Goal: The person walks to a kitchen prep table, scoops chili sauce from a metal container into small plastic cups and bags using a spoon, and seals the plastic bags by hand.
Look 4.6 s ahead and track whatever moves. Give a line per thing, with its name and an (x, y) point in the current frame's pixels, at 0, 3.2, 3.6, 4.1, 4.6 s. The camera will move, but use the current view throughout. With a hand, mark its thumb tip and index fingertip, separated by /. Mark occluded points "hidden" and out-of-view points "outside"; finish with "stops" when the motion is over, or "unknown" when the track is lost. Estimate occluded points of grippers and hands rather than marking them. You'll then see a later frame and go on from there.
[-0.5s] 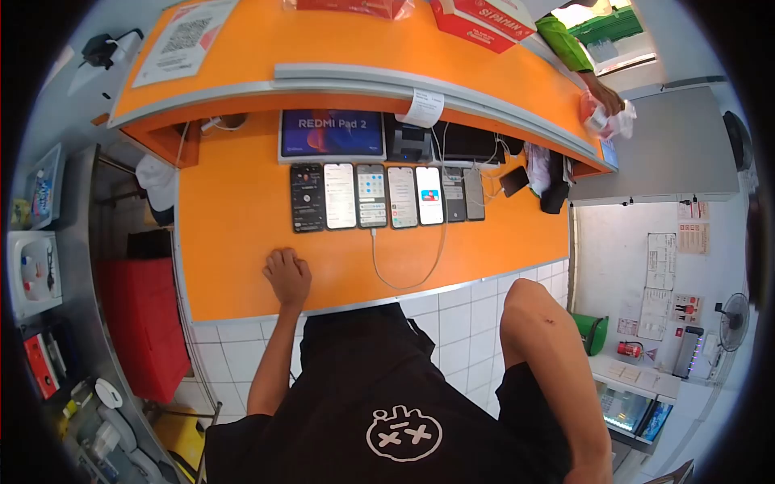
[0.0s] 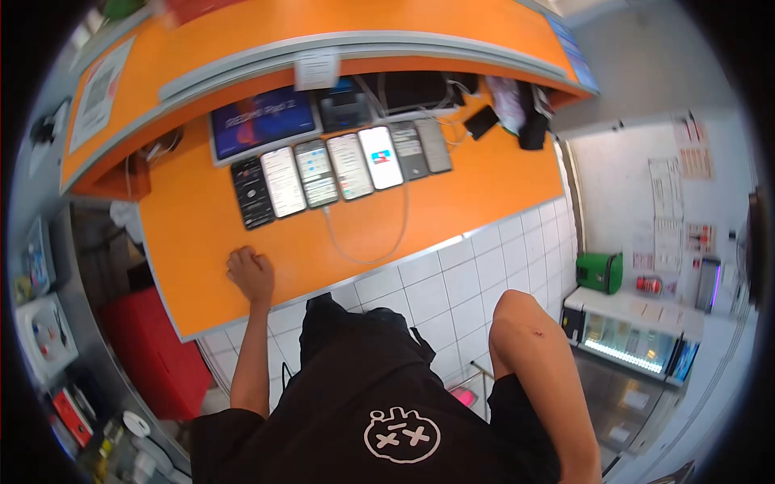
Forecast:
left hand: (255, 258)/(252, 254) (545, 424)/(543, 423) (547, 427)/(544, 425) (567, 416)/(566, 413) (574, 407)/(572, 406)
right hand: outside (544, 388)/(541, 383) (567, 362)/(566, 356) (530, 424)/(525, 423) (553, 450)/(551, 449)

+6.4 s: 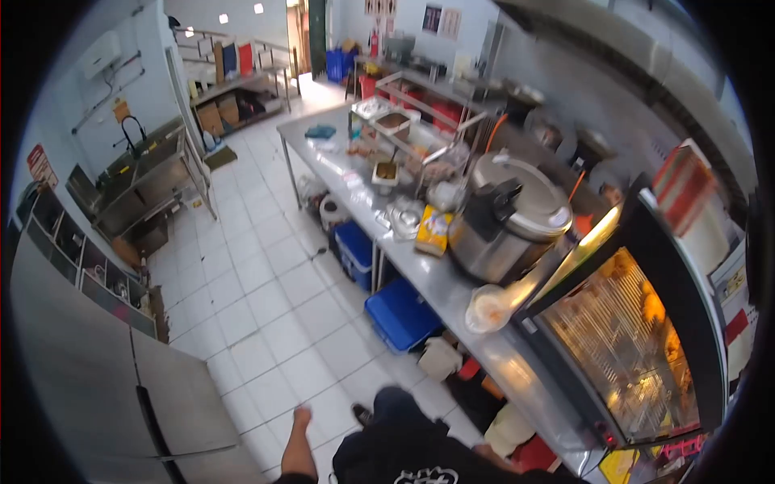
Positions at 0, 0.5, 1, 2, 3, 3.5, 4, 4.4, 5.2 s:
small clear plastic zip bag: hidden hidden hidden (351, 203) (329, 243) (327, 247) (327, 236) (334, 228) (336, 243)
left hand: (310, 408)/(311, 413) (343, 239)/(342, 241) (362, 204)/(361, 202) (348, 198)/(348, 202) (341, 244)/(340, 246) (334, 244)/(332, 248) (339, 237)/(340, 240) (334, 227)/(338, 229) (289, 61)/(293, 48)
right hand: (470, 444)/(469, 448) (372, 263)/(369, 271) (368, 214)/(364, 221) (348, 197)/(351, 204) (337, 234)/(331, 247) (334, 245)/(333, 252) (334, 234)/(337, 238) (331, 224)/(332, 227) (335, 245)/(332, 248)

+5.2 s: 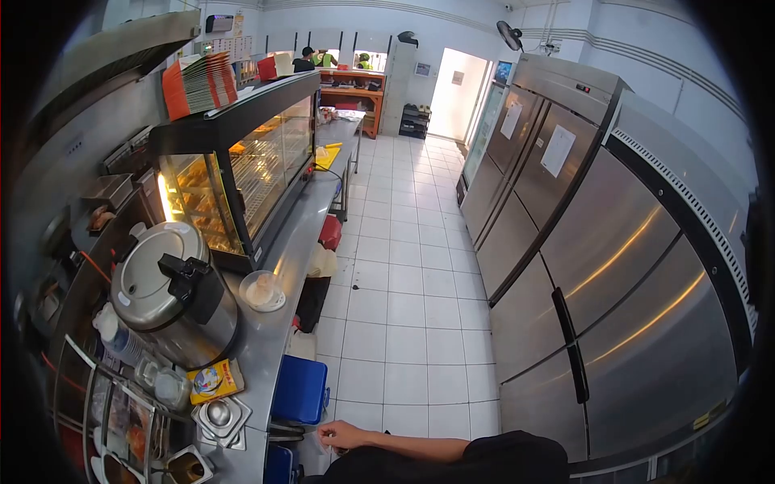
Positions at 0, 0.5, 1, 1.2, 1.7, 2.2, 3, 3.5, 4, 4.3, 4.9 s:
small clear plastic zip bag: (318, 443) (313, 439) (311, 451) (312, 453) (314, 449) (306, 464) outside outside outside hidden hidden
left hand: outside (284, 434)/(277, 434) (308, 446)/(311, 448) (310, 451)/(313, 453) (312, 447)/(319, 453) (304, 467)/(306, 471) outside outside outside outside outside
right hand: (321, 440)/(326, 443) (314, 437)/(318, 440) (312, 450)/(314, 448) (313, 451)/(315, 448) (310, 443)/(311, 445) (310, 464)/(318, 465) outside outside outside outside outside

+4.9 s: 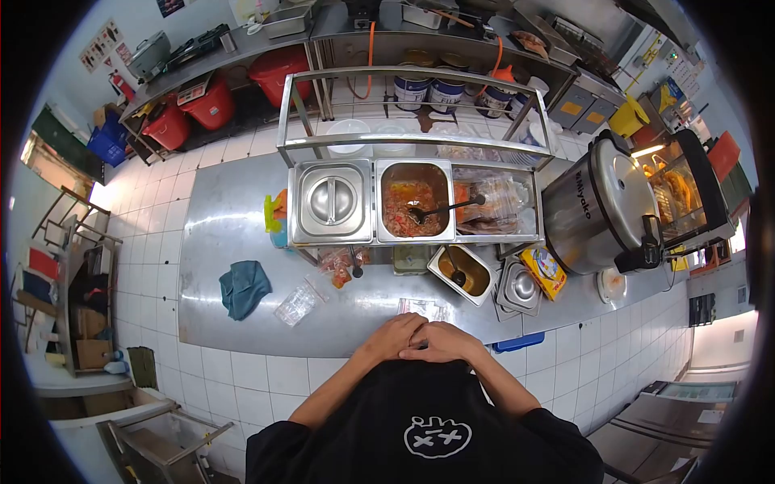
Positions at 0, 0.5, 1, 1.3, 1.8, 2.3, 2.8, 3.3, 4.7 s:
small clear plastic zip bag: hidden hidden (402, 321) (389, 307) (378, 316) (383, 314) (385, 314) (376, 315) (359, 287)
black long-handled spoon: (444, 208) (444, 208) (444, 208) (441, 207) (418, 200) (426, 210) (417, 212) (442, 212) (422, 221)
left hand: (421, 339)/(424, 325) (419, 336)/(425, 322) (414, 322)/(411, 311) (407, 310)/(402, 300) (396, 320)/(389, 308) (400, 318)/(395, 308) (402, 319)/(395, 309) (393, 318)/(387, 310) (384, 290)/(377, 276)
right hand: (404, 357)/(416, 352) (406, 360)/(418, 345) (435, 305)/(432, 304) (463, 197)/(457, 196) (432, 196)/(423, 203) (447, 193)/(435, 208) (432, 186)/(425, 207) (471, 186)/(459, 204) (442, 216)/(430, 226)

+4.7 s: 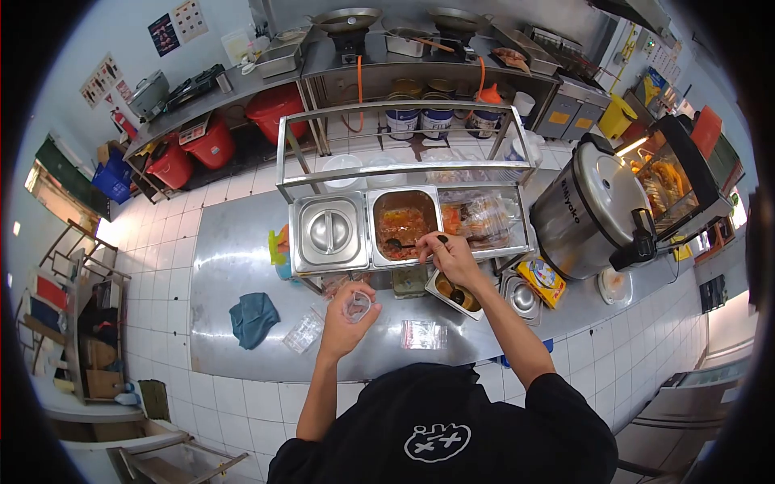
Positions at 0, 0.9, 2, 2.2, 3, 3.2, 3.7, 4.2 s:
small clear plastic zip bag: (356, 306) (354, 307) (363, 289) (361, 280) (397, 224) stops
black long-handled spoon: (414, 244) (423, 230) (451, 246) (447, 239) (466, 204) (462, 209) (427, 219) (415, 216)
left hand: (380, 308)/(373, 295) (378, 308)/(370, 296) (386, 292)/(379, 280) (381, 282)/(376, 270) (408, 226)/(401, 211) (405, 234)/(398, 214) (413, 231)/(402, 216) (409, 224)/(397, 213)
right hand: (429, 237)/(419, 247) (450, 217)/(439, 225) (484, 238)/(470, 243) (484, 230)/(471, 233) (519, 193)/(506, 201) (513, 194)/(496, 206) (441, 216)/(435, 223) (422, 217)/(422, 222)

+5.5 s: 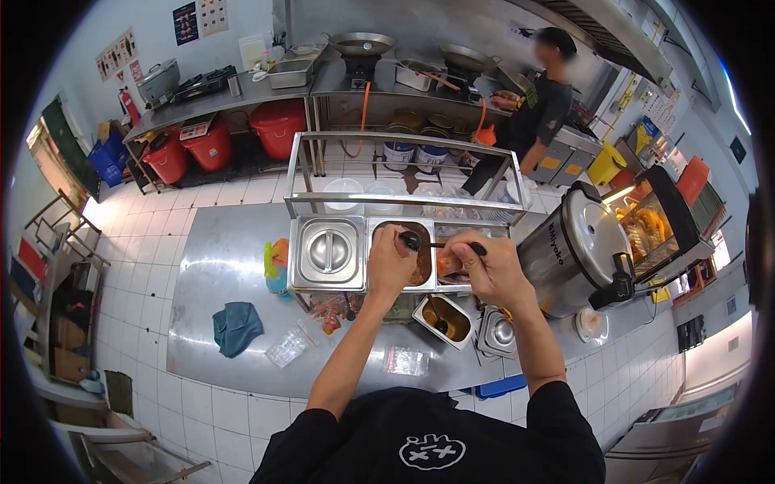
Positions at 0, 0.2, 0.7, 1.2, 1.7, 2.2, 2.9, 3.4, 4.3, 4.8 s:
small clear plastic zip bag: (402, 246) (402, 243) (402, 241) (373, 242) (334, 254) (335, 268) (342, 269) (345, 269) (377, 258) (393, 251)
black long-handled spoon: (441, 246) (441, 242) (443, 236) (458, 226) (409, 247) (418, 263) (427, 276) (427, 274) (459, 241) (450, 254)
left hand: (413, 248)/(403, 235) (411, 245)/(403, 232) (410, 240)/(401, 228) (393, 248)/(382, 237) (352, 263)/(354, 239) (348, 270)/(345, 252) (361, 268)/(354, 249) (366, 271)/(359, 254) (393, 259)/(386, 247) (406, 255)/(395, 237)
right hand: (455, 247)/(451, 253) (454, 248)/(451, 252) (461, 245)/(455, 248) (496, 227)/(479, 233) (420, 251)/(413, 252) (439, 249)/(426, 261) (458, 266)/(444, 278) (458, 263)/(445, 274) (509, 237)/(493, 244) (484, 260)/(466, 265)

